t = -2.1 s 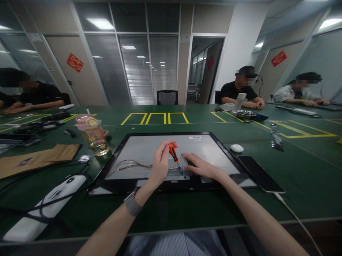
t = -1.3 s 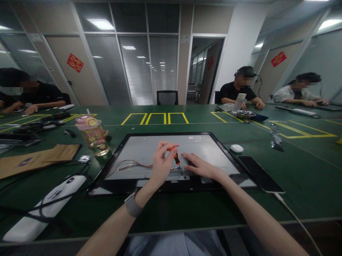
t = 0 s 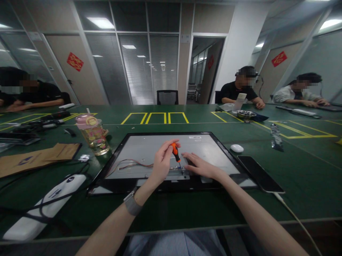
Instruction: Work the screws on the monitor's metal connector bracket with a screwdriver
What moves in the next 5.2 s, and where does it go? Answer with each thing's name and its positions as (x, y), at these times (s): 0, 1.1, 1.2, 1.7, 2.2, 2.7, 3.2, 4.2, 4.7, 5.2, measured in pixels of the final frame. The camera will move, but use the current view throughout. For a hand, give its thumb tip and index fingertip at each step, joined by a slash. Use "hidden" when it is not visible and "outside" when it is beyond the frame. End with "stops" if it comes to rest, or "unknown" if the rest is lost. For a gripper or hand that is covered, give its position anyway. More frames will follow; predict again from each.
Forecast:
left hand: (173, 146)/(179, 141) (170, 146)/(178, 142) (171, 146)/(178, 141) (177, 149)/(179, 147) (179, 150)/(181, 150) (172, 147)/(179, 144) (172, 148)/(181, 145) (177, 150)/(178, 148) (174, 149)/(180, 146) (174, 147)/(179, 147)

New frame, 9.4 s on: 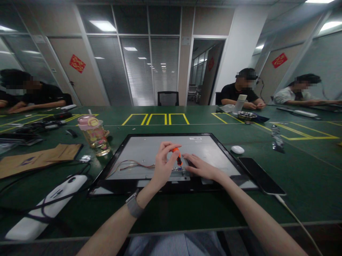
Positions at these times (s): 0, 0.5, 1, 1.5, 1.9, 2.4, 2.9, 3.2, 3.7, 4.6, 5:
left hand: (177, 150)/(181, 148) (173, 148)/(179, 143) (173, 150)/(180, 144) (172, 149)/(179, 145) (178, 151)/(179, 149) (169, 148)/(176, 143) (168, 146)/(173, 142) (176, 150)/(177, 149) (177, 150)/(179, 146) (171, 147)/(179, 144) (174, 148)/(179, 146)

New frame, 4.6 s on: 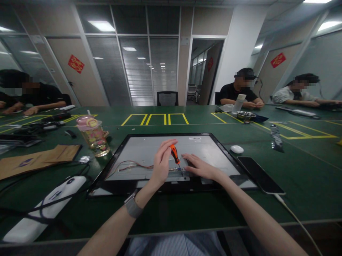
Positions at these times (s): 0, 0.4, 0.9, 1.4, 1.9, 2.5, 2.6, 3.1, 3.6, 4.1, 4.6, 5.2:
left hand: (170, 147)/(178, 144) (173, 149)/(178, 146) (178, 151)/(178, 149) (178, 152)/(180, 149) (171, 148)/(177, 144) (169, 147)/(177, 144) (173, 148)/(178, 146) (172, 148)/(178, 145) (172, 148)/(177, 145) (172, 147)/(178, 143) (175, 149)/(180, 146) (170, 148)/(178, 143)

